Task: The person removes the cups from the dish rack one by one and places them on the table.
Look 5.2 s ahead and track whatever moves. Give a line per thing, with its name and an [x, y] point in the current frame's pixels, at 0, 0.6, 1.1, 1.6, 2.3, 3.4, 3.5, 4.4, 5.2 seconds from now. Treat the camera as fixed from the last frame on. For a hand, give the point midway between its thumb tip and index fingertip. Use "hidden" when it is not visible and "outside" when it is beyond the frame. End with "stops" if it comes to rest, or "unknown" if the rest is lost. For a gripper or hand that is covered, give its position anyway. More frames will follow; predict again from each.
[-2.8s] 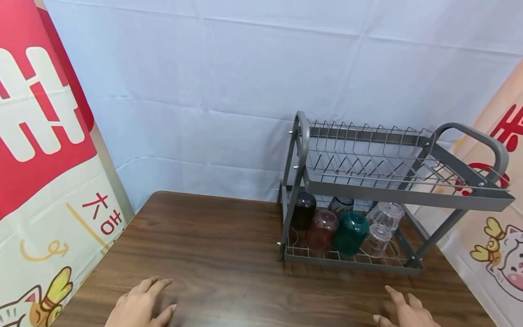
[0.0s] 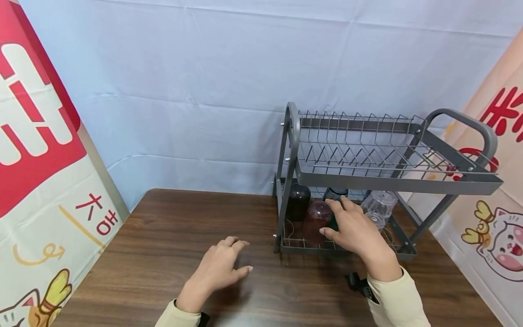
translucent red cup: [316, 223] [316, 223] [316, 223] [313, 225] [317, 224] [311, 230] [309, 231] [309, 237] [299, 244]
left hand: [256, 255] [267, 260] [271, 262] [271, 265] [276, 259] [278, 248] [278, 248] [285, 246] [292, 245]
right hand: [330, 215] [318, 212] [313, 211] [314, 213] [321, 207] [320, 221] [321, 223] [328, 230] [321, 235]

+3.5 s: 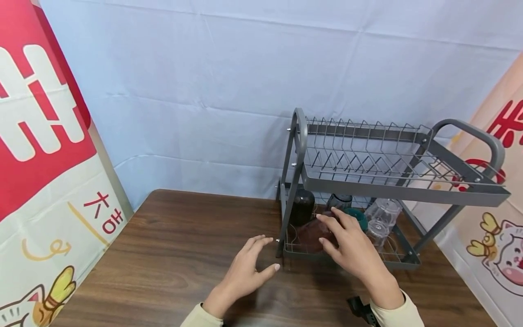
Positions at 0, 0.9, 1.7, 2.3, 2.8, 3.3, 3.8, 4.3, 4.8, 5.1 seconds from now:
translucent red cup: [313, 236] [314, 241] [303, 248] [297, 251] [294, 255] [282, 253] [269, 252] [260, 248] [255, 243] [253, 240]
left hand: [282, 252] [289, 250] [296, 249] [296, 252] [297, 254] [285, 250] [272, 249] [265, 245] [263, 238] [262, 232]
right hand: [325, 228] [332, 236] [325, 240] [320, 242] [313, 248] [309, 253] [310, 252] [314, 241] [313, 231] [311, 225]

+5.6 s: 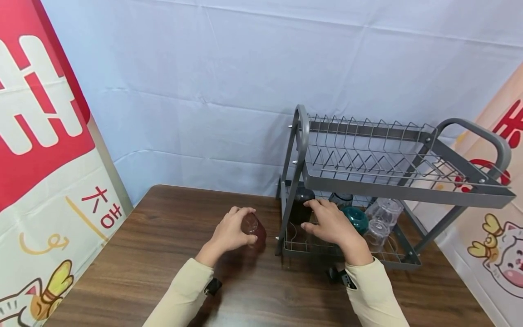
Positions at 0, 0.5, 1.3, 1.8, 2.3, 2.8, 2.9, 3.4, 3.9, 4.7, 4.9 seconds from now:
translucent red cup: [253, 232] [257, 226] [260, 222] [261, 220] [264, 219] stops
translucent black cup: [302, 206] [302, 206] [302, 206] [302, 206] [301, 206] [302, 206] [302, 206] [302, 206] [301, 204] [304, 213] [305, 216]
left hand: [262, 224] [267, 217] [272, 211] [272, 208] [277, 207] [280, 207] [280, 207] [280, 207] [276, 204] [269, 216] [267, 218]
right hand: [309, 215] [309, 207] [305, 195] [302, 194] [301, 192] [300, 192] [301, 191] [301, 192] [301, 188] [306, 202] [307, 206]

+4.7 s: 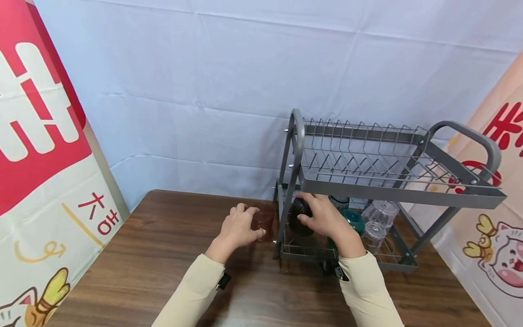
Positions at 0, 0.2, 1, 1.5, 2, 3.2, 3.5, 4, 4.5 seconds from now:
translucent black cup: [302, 216] [302, 219] [307, 231] [306, 237] [306, 239] [288, 239] [287, 239] [283, 243] [269, 246]
left hand: [267, 219] [265, 221] [268, 237] [271, 238] [280, 241] [280, 242] [279, 244] [276, 247] [265, 244]
right hand: [303, 205] [304, 209] [311, 220] [315, 225] [320, 227] [310, 228] [309, 229] [305, 234] [298, 249]

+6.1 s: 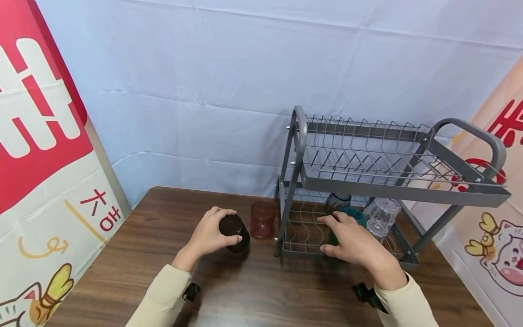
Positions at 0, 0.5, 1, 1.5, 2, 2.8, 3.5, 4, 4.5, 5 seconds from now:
translucent black cup: [235, 233] [234, 226] [235, 224] [234, 221] [237, 219] stops
left hand: [245, 225] [244, 217] [246, 215] [247, 212] [249, 209] [251, 208] [251, 208] [250, 205] [251, 209] [256, 221]

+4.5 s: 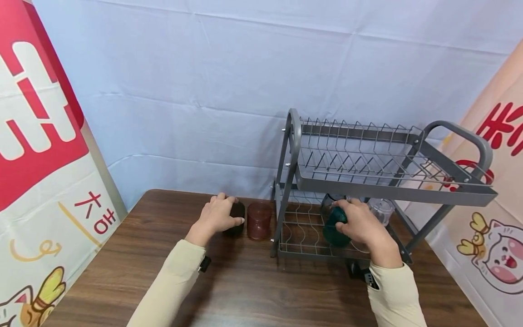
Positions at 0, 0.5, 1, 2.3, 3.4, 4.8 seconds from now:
translucent teal cup: [337, 227] [339, 234] [339, 238] [320, 242] [306, 244] [286, 250]
left hand: [247, 210] [252, 222] [258, 232] [266, 239] [275, 243] [277, 249]
right hand: [340, 213] [342, 220] [343, 226] [329, 235] [324, 238] [309, 246]

